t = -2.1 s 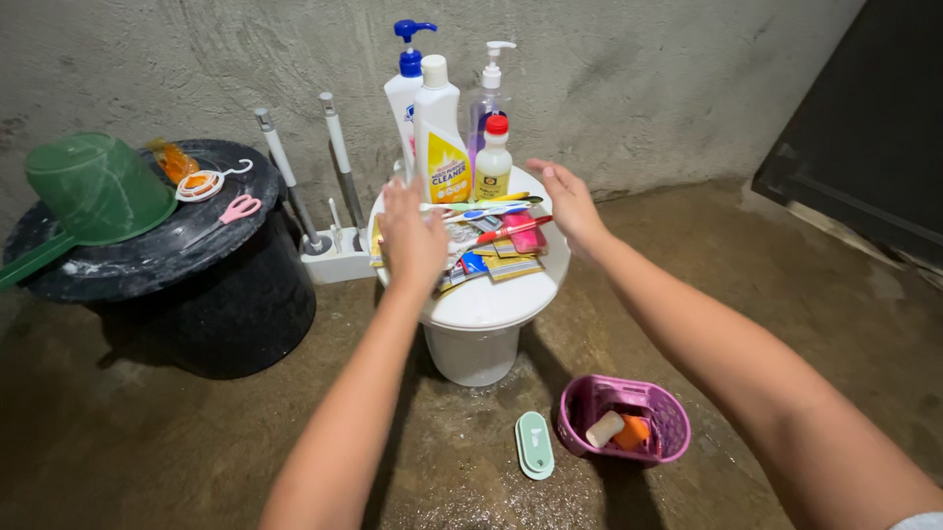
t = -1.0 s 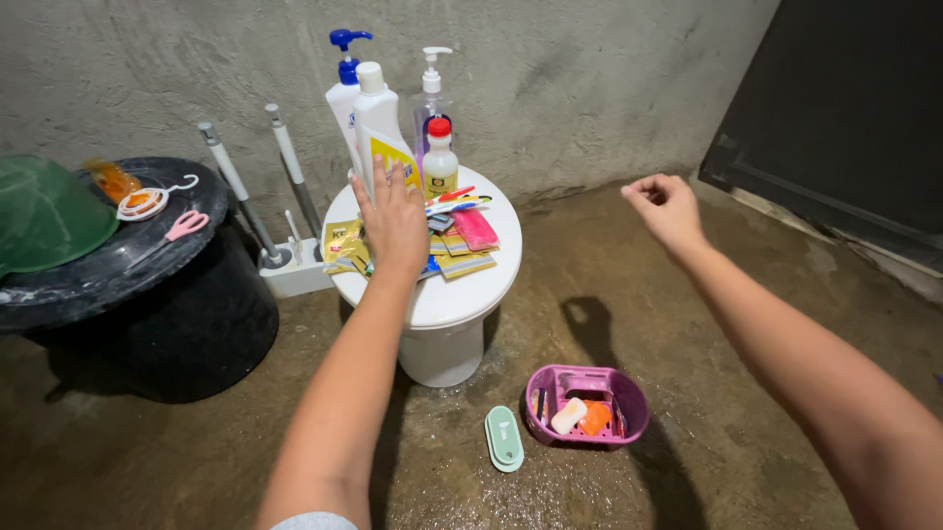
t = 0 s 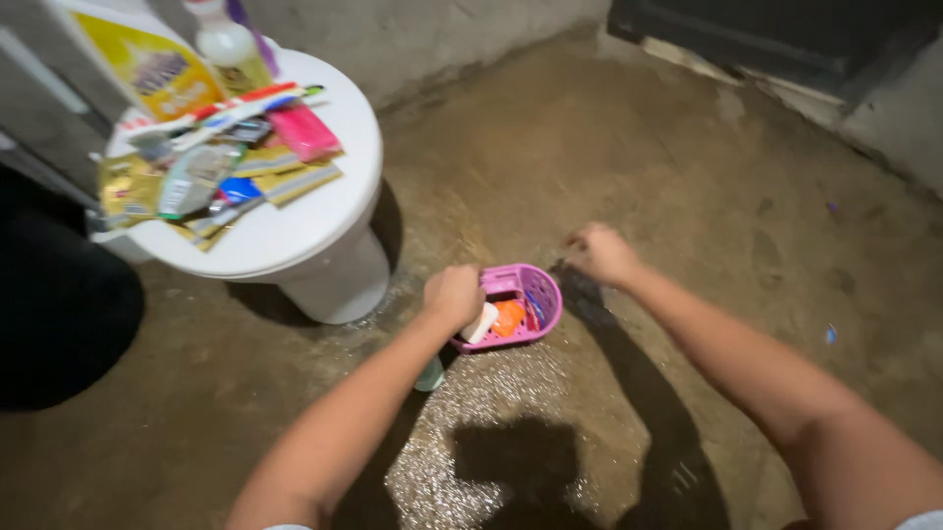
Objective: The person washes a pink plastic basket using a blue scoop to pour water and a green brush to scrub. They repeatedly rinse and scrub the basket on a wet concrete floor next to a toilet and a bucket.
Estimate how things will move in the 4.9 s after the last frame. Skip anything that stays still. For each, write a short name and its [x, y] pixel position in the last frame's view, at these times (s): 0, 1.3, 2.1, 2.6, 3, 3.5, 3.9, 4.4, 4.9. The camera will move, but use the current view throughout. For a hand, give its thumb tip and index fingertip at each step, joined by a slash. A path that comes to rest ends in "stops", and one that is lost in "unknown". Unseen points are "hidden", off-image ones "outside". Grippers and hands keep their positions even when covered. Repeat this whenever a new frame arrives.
red and blue Colgate sachet: [532, 309] [480, 262] [425, 276] [417, 273] [426, 262] [354, 193] [33, 111] [118, 195] [48, 200]
cream white soap bar: [480, 322] [459, 257] [415, 282] [412, 281] [414, 266] [314, 196] outside [75, 203] [7, 215]
orange soap bar: [507, 317] [507, 317] [489, 296] [477, 282] [444, 269] [370, 211] [87, 140] [148, 205] [79, 206]
left hand: [481, 290]/[474, 283] [468, 258]/[466, 243] [417, 273]/[418, 267] [414, 273]/[410, 265] [435, 266]/[421, 259] [364, 205]/[345, 182] [71, 138]/[40, 118] [131, 201]/[122, 195] [62, 205]/[59, 192]
right hand: [572, 261]/[568, 246] [495, 234]/[481, 242] [504, 325]/[487, 317] [476, 282]/[478, 267] [442, 255]/[454, 250] [363, 191]/[373, 169] [192, 184]/[189, 126] [232, 257]/[204, 215] [154, 278]/[125, 250]

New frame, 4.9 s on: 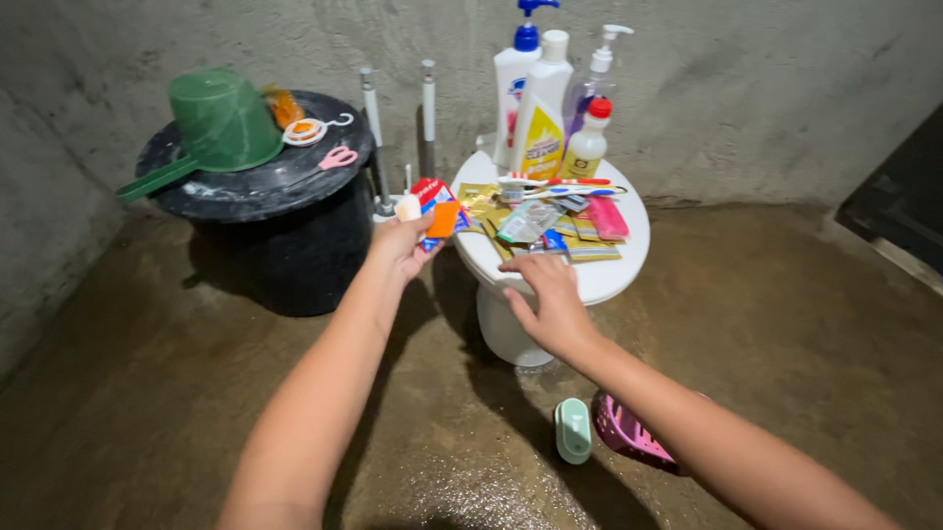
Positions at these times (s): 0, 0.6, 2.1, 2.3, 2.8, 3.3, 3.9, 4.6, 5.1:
red and blue Colgate sachet: [436, 211] [327, 164] [288, 164] stops
cream white soap bar: [408, 209] [301, 161] [234, 190] stops
orange soap bar: [443, 219] [328, 175] [305, 184] stops
left hand: [431, 214]/[428, 204] [323, 169]/[319, 163] [297, 210]/[268, 167] [325, 214]/[296, 169] [448, 199]/[435, 137] [694, 330]/[707, 298] [630, 438]/[623, 430] [618, 439]/[617, 422] [633, 425]/[635, 426]
right hand: [509, 295]/[506, 270] [329, 226]/[342, 175] [327, 233]/[332, 172] [346, 242]/[341, 174] [452, 234]/[457, 152] [696, 337]/[713, 271] [690, 435]/[673, 407] [693, 418]/[675, 418] [679, 422]/[666, 418]

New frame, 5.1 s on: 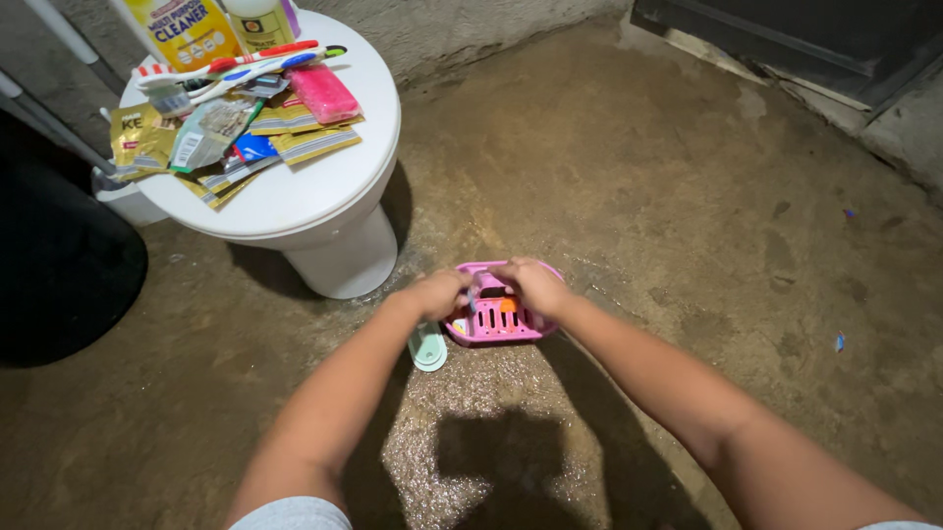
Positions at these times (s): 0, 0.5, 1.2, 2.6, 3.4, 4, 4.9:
pink plastic basket: [501, 303] [509, 280] [431, 320] [30, 272] outside hidden hidden
black razor: hidden [450, 250] [371, 268] hidden hidden hidden hidden
small white soap piece: hidden hidden [474, 344] [105, 299] outside hidden hidden
left hand: [465, 297]/[470, 296] [443, 232]/[453, 232] [379, 273]/[386, 270] outside outside unknown
right hand: [496, 278]/[485, 279] [519, 275]/[507, 254] [429, 307]/[425, 286] [6, 258]/[6, 233] outside unknown

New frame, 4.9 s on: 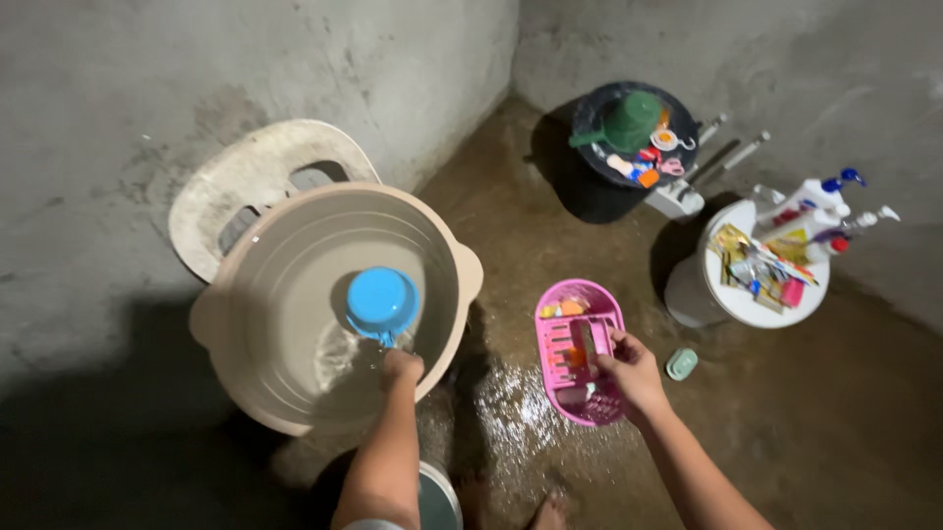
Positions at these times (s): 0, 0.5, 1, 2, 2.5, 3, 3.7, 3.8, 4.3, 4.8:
pink plastic basket: [581, 352] [570, 359] [606, 368] [823, 397] outside outside [795, 464] [779, 462] [727, 458] [757, 452]
blue water scoop: [383, 305] [373, 301] [380, 307] [793, 283] outside outside [859, 410] [846, 412] [795, 415] [783, 400]
small white soap piece: [572, 395] [557, 401] [593, 408] [796, 434] [916, 479] outside [764, 462] [753, 460] [704, 456] hidden
left hand: [412, 357]/[398, 354] [416, 338]/[402, 342] [387, 331]/[398, 354] [680, 319]/[686, 340] [928, 370]/[908, 401] outside [804, 407]/[786, 415] [795, 411]/[776, 417] [759, 411]/[739, 413] [749, 397]/[731, 399]
right hand: [596, 357]/[597, 333] [589, 372]/[592, 344] [626, 384]/[630, 356] [838, 416]/[854, 393] outside outside [798, 465]/[819, 469] [786, 459]/[803, 465] [761, 468]/[748, 468] [725, 427]/[733, 438]

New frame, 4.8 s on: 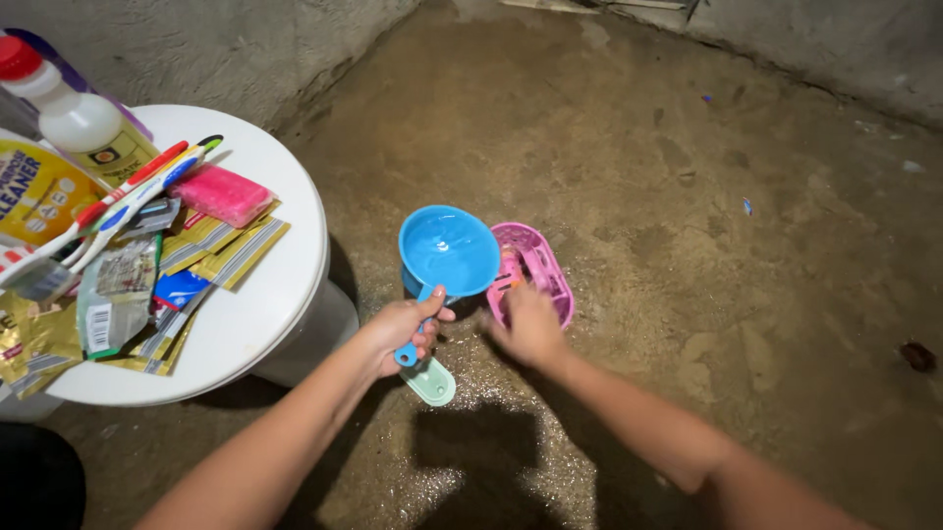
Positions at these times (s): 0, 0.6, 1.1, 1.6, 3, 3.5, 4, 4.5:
pink plastic basket: [530, 274] [517, 245] [517, 290] [505, 223] [498, 244] [490, 290] [502, 299] [500, 299]
blue water scoop: [449, 253] [432, 242] [442, 253] [455, 224] [437, 208] [426, 215] [451, 185] [440, 203]
left hand: [440, 291]/[448, 318] [426, 282]/[438, 308] [438, 287]/[445, 315] [451, 273]/[454, 299] [441, 248]/[449, 275] [434, 247]/[436, 276] [458, 221]/[460, 250] [439, 238]/[439, 269]
right hand: [495, 318]/[512, 306] [560, 265]/[540, 260] [499, 342]/[500, 297] [492, 286]/[505, 249] [485, 291]/[496, 246] [470, 341]/[481, 302] [495, 246]/[494, 243] [495, 242]/[489, 233]

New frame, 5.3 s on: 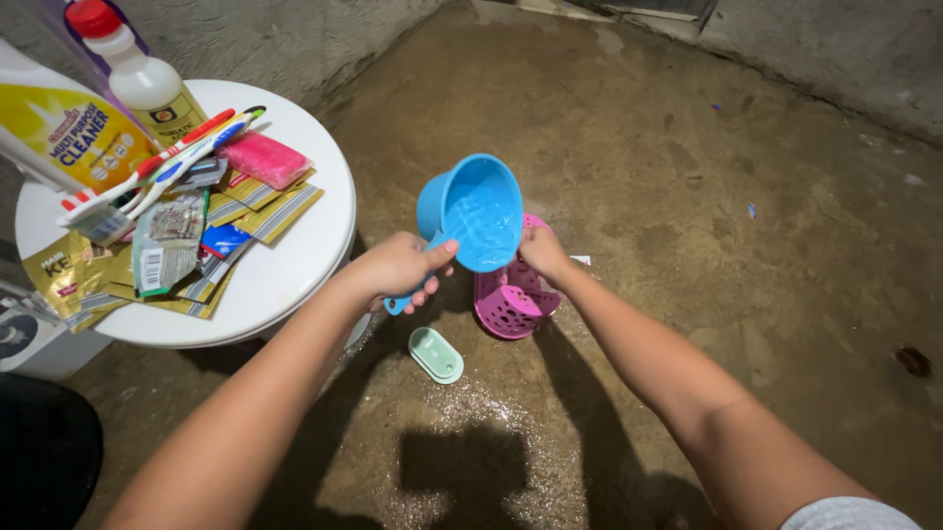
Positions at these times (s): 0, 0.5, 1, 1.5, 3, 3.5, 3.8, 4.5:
pink plastic basket: [516, 286] [513, 281] [511, 284] [511, 259] [582, 223] [583, 226] [539, 251] [574, 270]
blue water scoop: [473, 213] [458, 166] [473, 155] [443, 160] [436, 166] [463, 157] [487, 170] [514, 192]
left hand: [456, 245]/[443, 277] [456, 202]/[456, 233] [466, 178]/[480, 209] [439, 185]/[454, 214] [433, 192]/[447, 222] [456, 197]/[462, 228] [476, 205]/[486, 235] [501, 228]/[499, 254]
right hand: [513, 234]/[512, 250] [519, 222]/[512, 212] [513, 213]/[508, 205] [526, 291]/[522, 260] [654, 222]/[625, 208] [647, 229]/[616, 217] [598, 265]/[576, 261] [559, 271]/[621, 257]

